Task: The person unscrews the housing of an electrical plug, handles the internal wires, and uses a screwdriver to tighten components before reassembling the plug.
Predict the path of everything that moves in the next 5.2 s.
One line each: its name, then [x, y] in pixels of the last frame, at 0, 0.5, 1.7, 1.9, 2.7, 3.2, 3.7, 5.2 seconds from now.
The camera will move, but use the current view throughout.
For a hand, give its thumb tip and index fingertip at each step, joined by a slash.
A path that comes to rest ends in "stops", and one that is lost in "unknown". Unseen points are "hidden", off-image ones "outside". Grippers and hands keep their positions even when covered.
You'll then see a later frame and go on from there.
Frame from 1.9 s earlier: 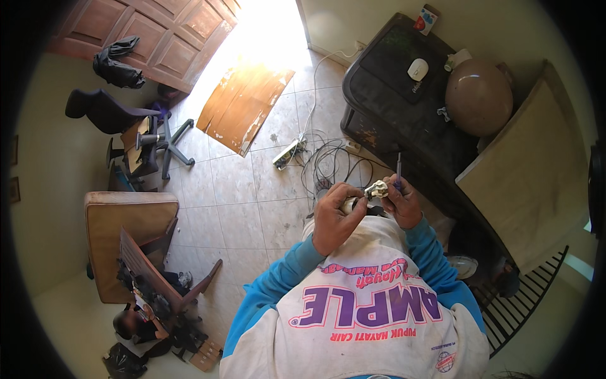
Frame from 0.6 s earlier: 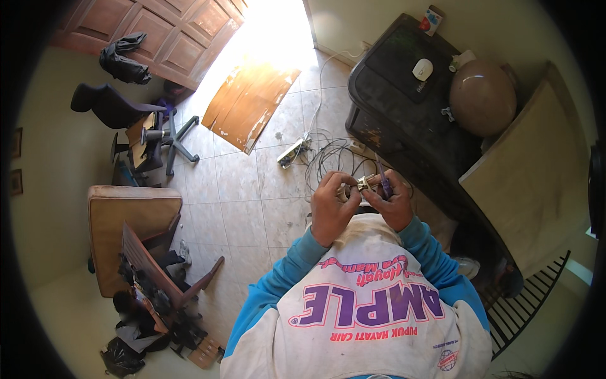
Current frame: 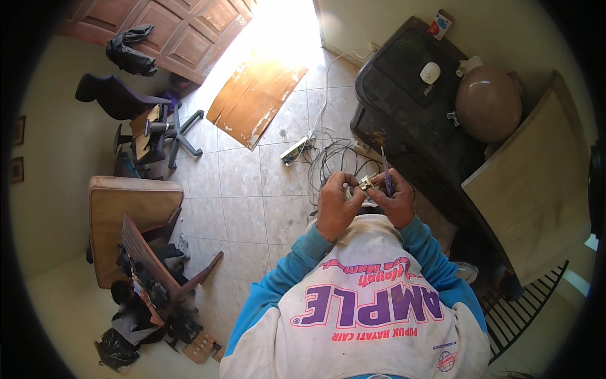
white electrical plug with black cord: [363, 186] [363, 183] [362, 196] [363, 194] [357, 186] [351, 180] [352, 179] [359, 189]
purple-handled screwdriver: [387, 175] [388, 171] [382, 163] [378, 159] [388, 164] [376, 176] [375, 179] [362, 179]
left hand: [357, 189]/[353, 183] [358, 186]/[354, 180] [353, 180]/[364, 177] [356, 180]/[369, 170] [345, 172]/[358, 169] [340, 168]/[346, 162] [341, 171]/[338, 160] [351, 180]/[351, 172]
right hand: [369, 189]/[376, 183] [371, 185]/[374, 178] [376, 179]/[374, 176] [376, 173]/[370, 171] [374, 176]/[373, 171] [363, 188]/[364, 176] [365, 192]/[365, 177] [362, 186]/[366, 179]

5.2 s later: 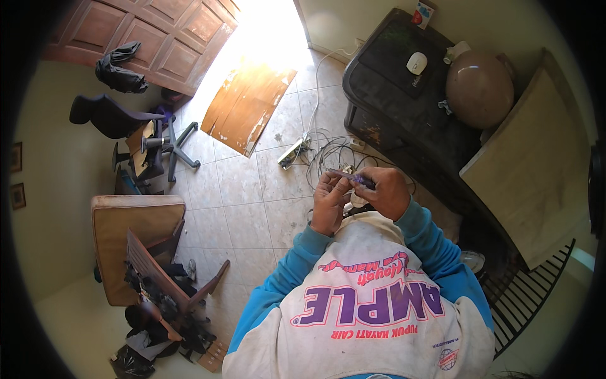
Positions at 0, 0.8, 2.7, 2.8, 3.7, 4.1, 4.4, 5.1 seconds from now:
white electrical plug with black cord: [353, 188] [342, 169] [349, 176] [349, 176] [345, 177] [345, 180] [344, 180] [338, 180]
purple-handled screwdriver: [355, 178] [363, 175] [371, 171] [371, 171] [363, 176] [360, 177] [359, 177] [354, 178]
left hand: [345, 179]/[344, 172] [325, 165]/[330, 151] [341, 185]/[338, 168] [341, 185]/[338, 169] [335, 174]/[333, 168] [334, 173]/[339, 170] [329, 174]/[335, 171] [317, 169]/[323, 166]
right hand: [356, 185]/[360, 177] [348, 190]/[352, 177] [350, 189]/[363, 171] [350, 189]/[363, 171] [351, 187]/[353, 175] [355, 183]/[352, 180] stops

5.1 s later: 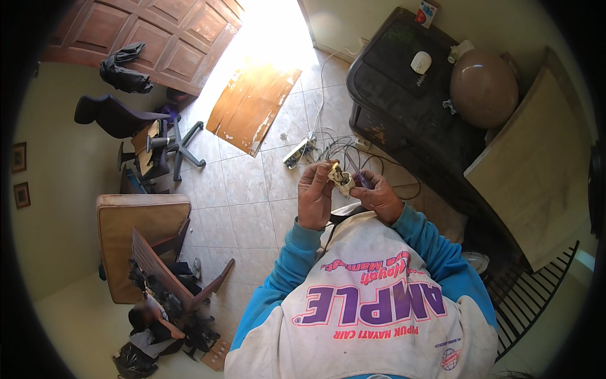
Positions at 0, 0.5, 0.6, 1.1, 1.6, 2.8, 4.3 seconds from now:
left hand: [321, 168]/[327, 165] [337, 173]/[337, 172] [337, 173]/[338, 172] [335, 173]/[336, 172] [341, 176]/[340, 174] [341, 173]/[342, 174] [335, 175]/[335, 174]
right hand: [354, 189]/[352, 180] [346, 193]/[356, 177] stops

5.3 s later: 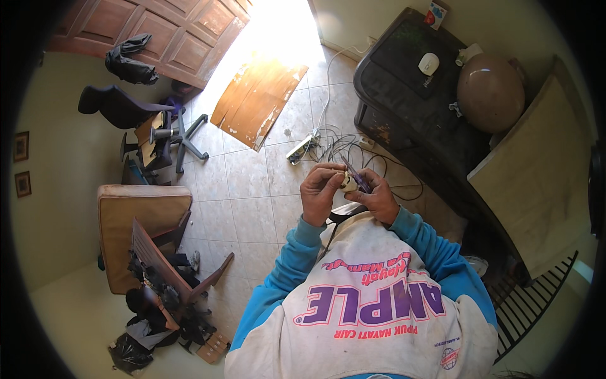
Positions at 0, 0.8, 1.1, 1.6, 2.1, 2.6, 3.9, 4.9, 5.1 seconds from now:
left hand: [341, 177]/[342, 175] [336, 185]/[336, 182] [334, 183]/[335, 180] [335, 179]/[336, 176] [332, 168]/[340, 167] [338, 173]/[344, 172] [323, 188]/[329, 187] [354, 205]/[345, 183] [354, 203]/[346, 180]
right hand: [346, 196]/[351, 181] [349, 197]/[356, 174] [349, 196]/[356, 174] [350, 194]/[353, 174] [358, 183]/[346, 184] [361, 180]/[347, 181] [351, 187]/[341, 189] [356, 189]/[345, 186] [356, 189]/[345, 185]

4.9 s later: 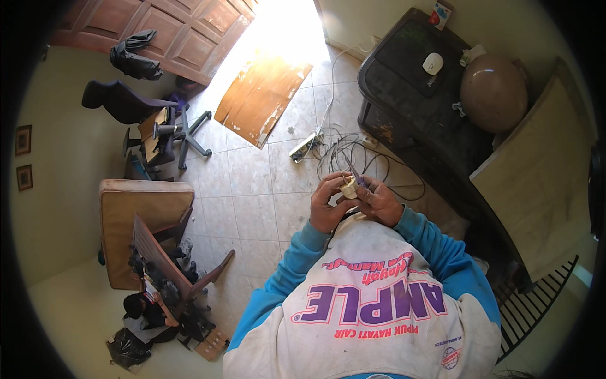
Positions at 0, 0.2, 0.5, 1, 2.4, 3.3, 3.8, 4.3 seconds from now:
white electrical plug with black cord: [349, 189] [350, 186] [334, 175] [328, 169] [345, 169] [333, 180] [332, 176] [325, 166]
purple-handled screwdriver: [356, 175] [357, 175] [355, 169] [414, 133] [433, 116] [360, 172] [355, 173] [371, 164]
left hand: [356, 202]/[347, 179] [356, 199]/[349, 177] [333, 183]/[329, 166] [317, 172]/[326, 160] [330, 162]/[345, 149] [319, 156]/[333, 169] [318, 159]/[332, 161] [334, 172]/[326, 143]
right hand: [359, 186]/[347, 183] [359, 185]/[347, 181] [355, 177]/[350, 178] [409, 139]/[408, 140] [428, 124]/[428, 123] [352, 183]/[351, 179] [348, 182]/[347, 179] [361, 166]/[359, 167]

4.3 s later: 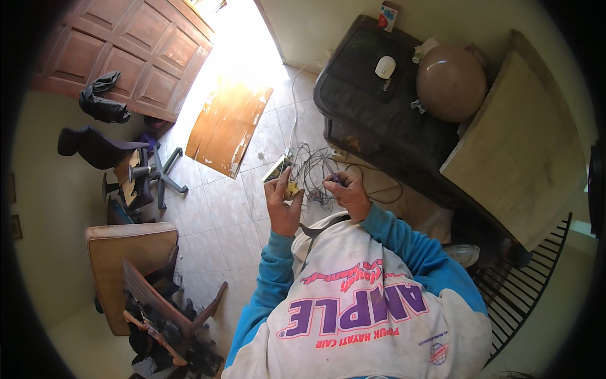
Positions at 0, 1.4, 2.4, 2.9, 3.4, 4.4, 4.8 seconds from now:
white electrical plug with black cord: [292, 189] [300, 186] [309, 180] [320, 177] [297, 180] [298, 191] [293, 194]
purple-handled screwdriver: [335, 179] [321, 177] [325, 171] [333, 167] [348, 197] [338, 213] [335, 207]
left hand: [301, 193]/[288, 168] [291, 198]/[290, 171] [305, 187]/[302, 163] [318, 181]/[316, 161] [284, 169]/[294, 160] [286, 177]/[296, 176] [280, 181]/[291, 179]
right hand: [326, 184]/[324, 185] [311, 189]/[311, 184] [319, 181]/[326, 178] [327, 173]/[337, 173] [347, 202]/[348, 196] [337, 217]/[338, 207] [339, 212]/[340, 204]

